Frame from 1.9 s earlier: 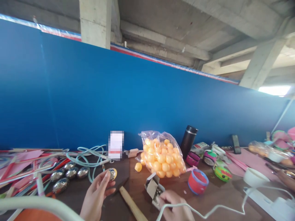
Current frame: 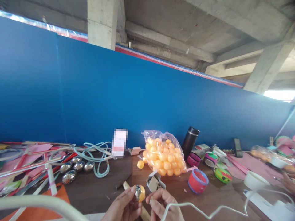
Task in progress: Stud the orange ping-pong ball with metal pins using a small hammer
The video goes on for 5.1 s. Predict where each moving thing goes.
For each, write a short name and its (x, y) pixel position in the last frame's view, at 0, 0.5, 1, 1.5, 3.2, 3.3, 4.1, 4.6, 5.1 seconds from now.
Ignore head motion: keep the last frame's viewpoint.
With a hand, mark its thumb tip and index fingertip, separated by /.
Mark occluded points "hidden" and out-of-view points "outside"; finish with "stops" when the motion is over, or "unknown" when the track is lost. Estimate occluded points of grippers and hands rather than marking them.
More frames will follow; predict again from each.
orange ping-pong ball studded with metal pins: (140, 193) (143, 198) (144, 201) (144, 199) (144, 202) (144, 202) (145, 204) stops
small metal pin: (149, 200) (152, 193) (155, 196) (154, 196) (151, 204) (150, 204) (149, 204) stops
left hand: (137, 189)/(138, 191) (140, 193)/(143, 192) (140, 195)/(143, 193) (141, 196)/(144, 191) (143, 203)/(145, 195) (143, 204)/(145, 195) (144, 206)/(147, 197) (144, 207)/(147, 198) (145, 208)/(148, 199)
right hand: (152, 199)/(151, 203) (155, 195)/(156, 197) (158, 196)/(156, 195) (154, 198)/(157, 203) (153, 207)/(154, 206) (151, 206)/(153, 205) (150, 206)/(152, 208) stops

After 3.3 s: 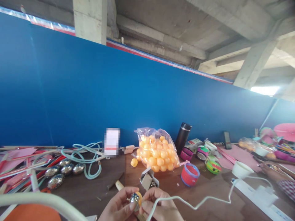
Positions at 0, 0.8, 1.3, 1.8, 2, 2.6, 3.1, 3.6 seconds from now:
orange ping-pong ball studded with metal pins: (136, 200) (137, 202) (137, 203) (137, 204) (136, 204) (136, 206) (136, 207) (137, 210)
left hand: (135, 202)/(137, 193) (135, 204)/(139, 194) (135, 205)/(139, 195) (136, 206)/(140, 196) (136, 205)/(140, 195) (137, 207)/(141, 195) (137, 208)/(144, 198) (138, 211)/(146, 198)
right hand: (142, 204)/(144, 203) (142, 203)/(144, 205) (142, 203)/(144, 205) (142, 204)/(144, 206) (141, 204)/(144, 206) (141, 205)/(144, 207) (141, 206)/(143, 201) (141, 210)/(143, 202)

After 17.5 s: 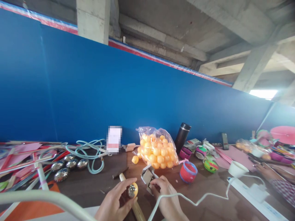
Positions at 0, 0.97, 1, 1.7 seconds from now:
orange ping-pong ball studded with metal pins: (133, 190) (132, 189) (132, 189) (130, 184)
left hand: (134, 197)/(137, 181) (132, 196)/(136, 181) (132, 197)/(136, 181) (134, 190)/(134, 177)
right hand: (155, 185)/(152, 186) (155, 185)/(154, 188) (155, 184)/(154, 188) (154, 177)/(154, 180)

